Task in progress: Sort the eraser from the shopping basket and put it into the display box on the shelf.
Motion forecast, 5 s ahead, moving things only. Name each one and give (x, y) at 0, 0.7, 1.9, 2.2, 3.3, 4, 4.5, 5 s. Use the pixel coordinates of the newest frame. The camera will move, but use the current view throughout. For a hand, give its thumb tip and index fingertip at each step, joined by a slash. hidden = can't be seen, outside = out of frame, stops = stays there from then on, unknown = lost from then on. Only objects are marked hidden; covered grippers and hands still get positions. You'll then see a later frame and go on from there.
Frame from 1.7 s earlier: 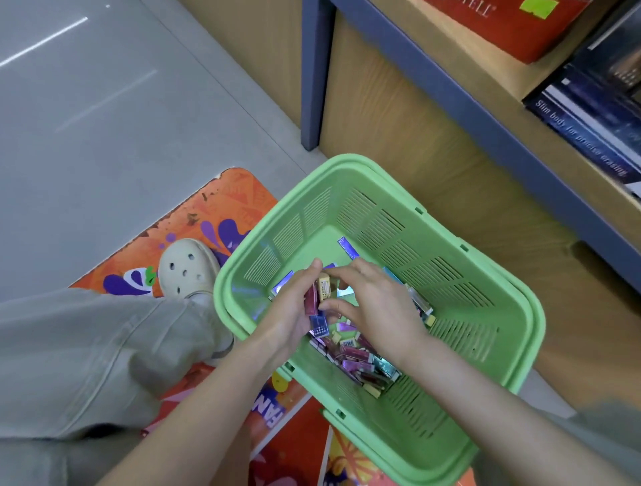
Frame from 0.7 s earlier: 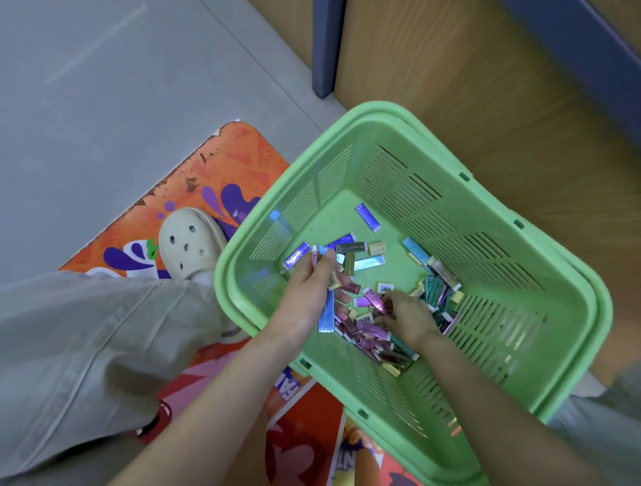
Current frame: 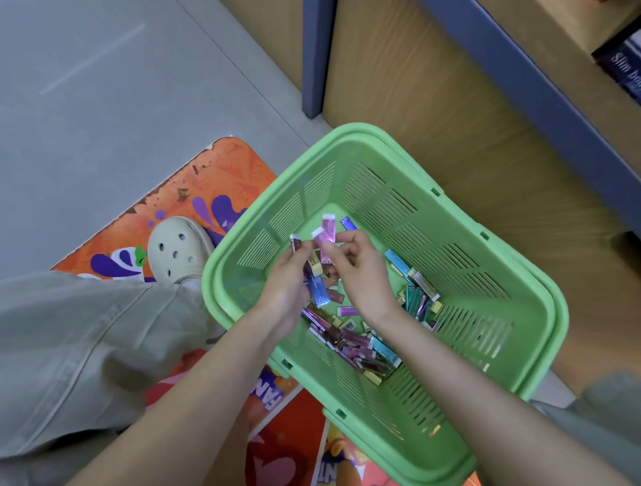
slim blue eraser: (317, 290) (305, 297) (296, 310) (287, 327) (508, 272) (569, 231) (583, 198) (575, 213)
small yellow eraser: (314, 265) (296, 255) (289, 262) (275, 277) (601, 114) outside outside outside
slim silvery brown eraser: hidden hidden hidden (333, 281) outside outside outside outside
slim pink eraser: (324, 246) (322, 268) (314, 277) (307, 295) (609, 178) outside outside outside
slim pink eraser: (330, 228) (312, 240) (306, 247) (291, 266) outside outside hidden hidden
slim pink eraser: (297, 251) (289, 250) (280, 258) (266, 270) (622, 51) outside outside outside
left hand: (312, 242)/(326, 246) (317, 244)/(315, 244) (311, 255)/(314, 254) (297, 267)/(298, 271) outside outside outside outside
right hand: (326, 241)/(330, 240) (328, 328)/(328, 313) (314, 323)/(313, 327) (339, 290)/(331, 290) unknown

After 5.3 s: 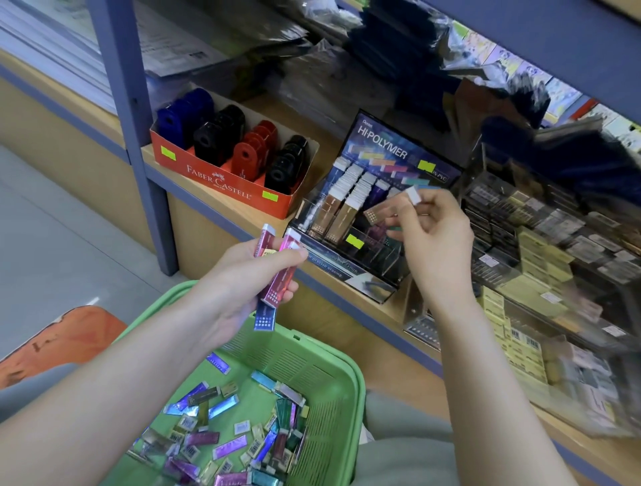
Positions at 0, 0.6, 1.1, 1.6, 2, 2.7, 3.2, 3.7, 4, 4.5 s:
slim blue eraser: (265, 315) (268, 312) (265, 312) (271, 310) (276, 311) (272, 311) (274, 312) (275, 308) (271, 307) (282, 305)
small yellow eraser: (269, 253) hidden hidden hidden hidden hidden (278, 280) (283, 258) (285, 257) (280, 282)
slim silvery brown eraser: (392, 205) (371, 215) (447, 197) (429, 212) (413, 226) stops
slim pink eraser: (280, 273) (282, 272) (278, 272) (284, 270) (288, 273) (309, 266) (394, 215) (379, 225) hidden hidden
slim pink eraser: hidden (285, 241) (283, 238) (289, 239) (291, 243) (299, 250) (297, 266) (305, 261) (307, 261) (380, 209)
slim pink eraser: (264, 241) (263, 241) (262, 240) (266, 240) (269, 241) (274, 243) (278, 242) (279, 245) (281, 243) (273, 243)
left hand: (312, 250)/(302, 252) (306, 255)/(300, 249) (303, 256)/(296, 248) (306, 258)/(302, 251) (305, 260)/(303, 256) (314, 246)/(318, 255) (305, 256)/(306, 255) (313, 257)/(314, 253) (316, 255)/(316, 250) (300, 266)/(303, 260)
right hand: (402, 195)/(403, 194) (379, 202)/(380, 194) (463, 194)/(461, 181) (446, 208)/(442, 198) (423, 214)/(425, 202) (322, 251)/(321, 244) (413, 200)/(413, 197) (387, 216)/(388, 200) (370, 207)/(360, 207) (396, 198)/(394, 197)

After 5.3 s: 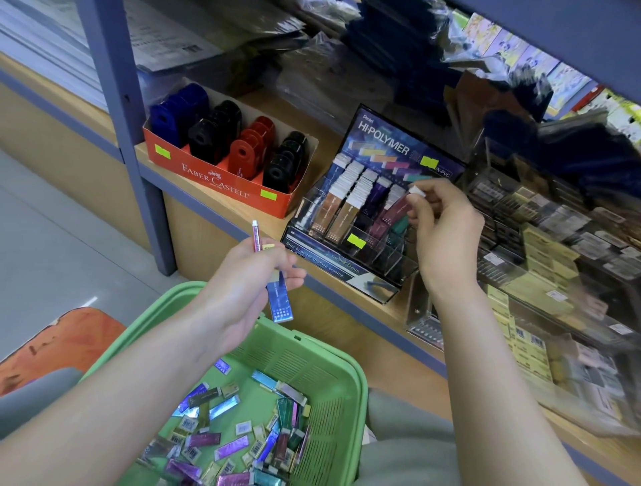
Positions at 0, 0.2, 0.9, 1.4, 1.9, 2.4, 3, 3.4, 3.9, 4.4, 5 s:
slim blue eraser: (279, 300) (282, 301) (275, 271) (287, 271) (371, 204) (343, 170) (339, 168) (330, 174) stops
small yellow eraser: (273, 275) (275, 275) (245, 229) (259, 236) (260, 239) (237, 245) (213, 235) (213, 230) (242, 253) (356, 230) (538, 327)
slim pink eraser: (256, 238) (260, 240) (231, 222) (248, 224) (257, 233) (259, 216) (232, 213) (231, 215) (244, 228) (290, 246) (328, 304)
left hand: (290, 264)/(291, 249) (294, 265)/(295, 253) (275, 225)/(272, 219) (283, 242)/(286, 233) (283, 237)/(288, 245) (261, 210)/(272, 202) (227, 210)/(234, 211) (228, 215)/(235, 205) (249, 242)/(261, 231) (284, 254)/(297, 253) (338, 314)/(346, 320)
right hand: (416, 194)/(411, 184) (412, 193)/(406, 185) (316, 227)/(318, 253) (272, 266)/(283, 252) (371, 196)/(390, 183) (347, 150)/(344, 146) (342, 158)/(347, 152) (334, 148)/(333, 142) (252, 259)/(245, 236) (361, 236)/(365, 221) (542, 315)/(551, 322)

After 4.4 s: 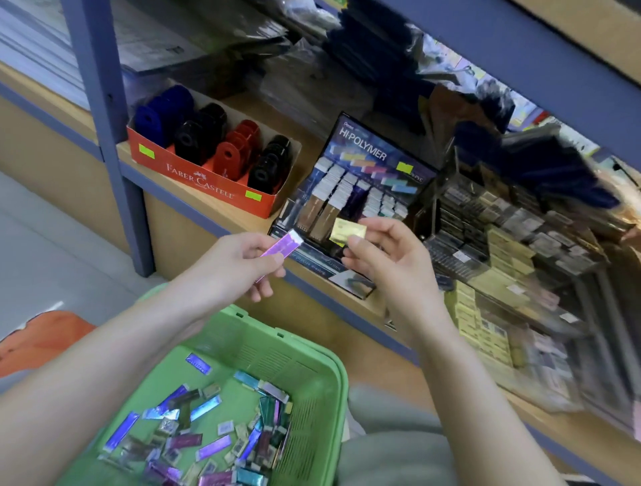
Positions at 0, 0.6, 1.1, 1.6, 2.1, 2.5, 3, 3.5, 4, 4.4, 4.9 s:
green plastic shopping basket: (208, 406) (208, 406) (208, 406) (208, 406) (208, 406) (208, 406) (208, 406) (208, 406) (208, 406) (236, 406) (233, 401)
small yellow eraser: (348, 233) (508, 323) (505, 345) (509, 342) (535, 353) hidden hidden hidden hidden hidden hidden
slim pink eraser: (281, 248) (339, 315) (400, 343) (417, 352) (423, 334) (436, 247) (373, 234) (366, 242) (359, 251) stops
left hand: (278, 255)/(290, 254) (328, 312)/(335, 318) (380, 339)/(392, 342) (395, 343)/(411, 346) (401, 325)/(405, 312) (358, 234)/(368, 216) (346, 223)/(358, 196) (286, 254)/(293, 239) (103, 363)/(105, 328) (88, 373)/(96, 345) (83, 377)/(95, 356)
right hand: (351, 238)/(355, 224) (512, 312)/(519, 318) (485, 340)/(496, 349) (491, 339)/(491, 350) (403, 334)/(401, 326) (435, 237)/(432, 233) (371, 224)/(374, 212) (368, 230)/(372, 222) (219, 379)/(220, 352) (181, 433)/(179, 373) (175, 458)/(179, 438)

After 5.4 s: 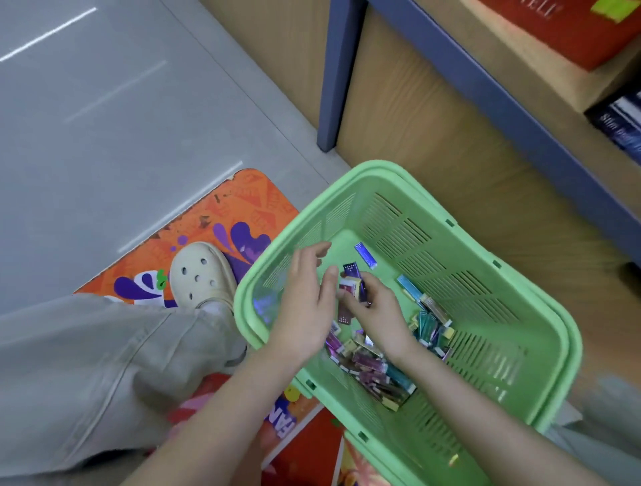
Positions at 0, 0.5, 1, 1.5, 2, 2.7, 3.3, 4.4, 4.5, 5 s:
bunch of purple, gold and pink erasers: (351, 286) (332, 283) (334, 291) (330, 291) (330, 297) (398, 305) (529, 296) outside outside outside
slim silvery grey eraser: hidden hidden hidden hidden (364, 322) (435, 262) (616, 267) outside outside outside
small yellow eraser with barcode: hidden hidden hidden hidden hidden hidden (596, 307) outside outside outside
left hand: (332, 260)/(335, 243) (346, 270)/(341, 269) (351, 280)/(347, 280) (344, 283)/(344, 285) (343, 291)/(343, 298) (426, 288)/(406, 285) (612, 298)/(562, 278) outside outside outside
right hand: (336, 289)/(343, 290) (370, 284)/(359, 283) (377, 343)/(394, 309) (356, 340)/(365, 321) (364, 325)/(371, 312) (422, 276)/(412, 279) (606, 280)/(629, 338) outside outside outside

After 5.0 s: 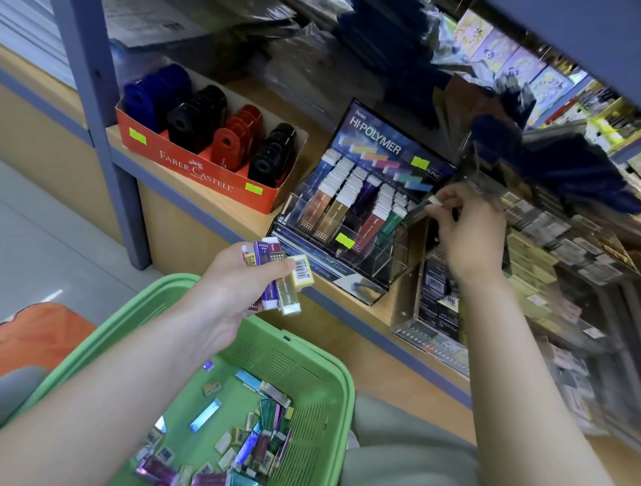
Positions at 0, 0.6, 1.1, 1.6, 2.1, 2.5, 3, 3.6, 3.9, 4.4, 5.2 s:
bunch of purple, gold and pink erasers: (270, 275) (271, 275) (270, 270) (274, 274) (329, 338) (384, 362) (396, 366) (385, 365) (369, 367) (294, 339) (269, 298)
slim silvery grey eraser: (421, 210) (406, 224) (404, 223) (403, 222) (403, 222) (403, 222) (403, 222) (403, 222) (403, 222) (403, 222) hidden
small yellow eraser with barcode: (301, 271) (300, 271) (303, 267) (315, 267) (400, 322) (521, 353) (509, 335) (500, 337) hidden hidden hidden
slim pink eraser: hidden hidden (276, 243) (287, 241) (345, 304) (403, 329) (414, 335) (404, 336) (396, 347) (348, 320) (374, 234)
left hand: (297, 260)/(288, 255) (296, 265)/(289, 258) (299, 260)/(292, 254) (309, 262)/(301, 256) (367, 330)/(354, 315) (424, 357)/(409, 343) (435, 360)/(416, 344) (422, 357)/(407, 354) (402, 354)/(395, 358) (333, 324)/(324, 325) (298, 281)/(294, 287)
right hand: (433, 201)/(436, 196) (409, 218)/(411, 206) (369, 214)/(363, 204) (307, 277)/(307, 254) (411, 307)/(395, 318) (534, 346)/(528, 347) (511, 332)/(511, 334) (505, 334)/(502, 325) (496, 310)/(488, 300) (354, 309)/(359, 302) (376, 228)/(379, 218)

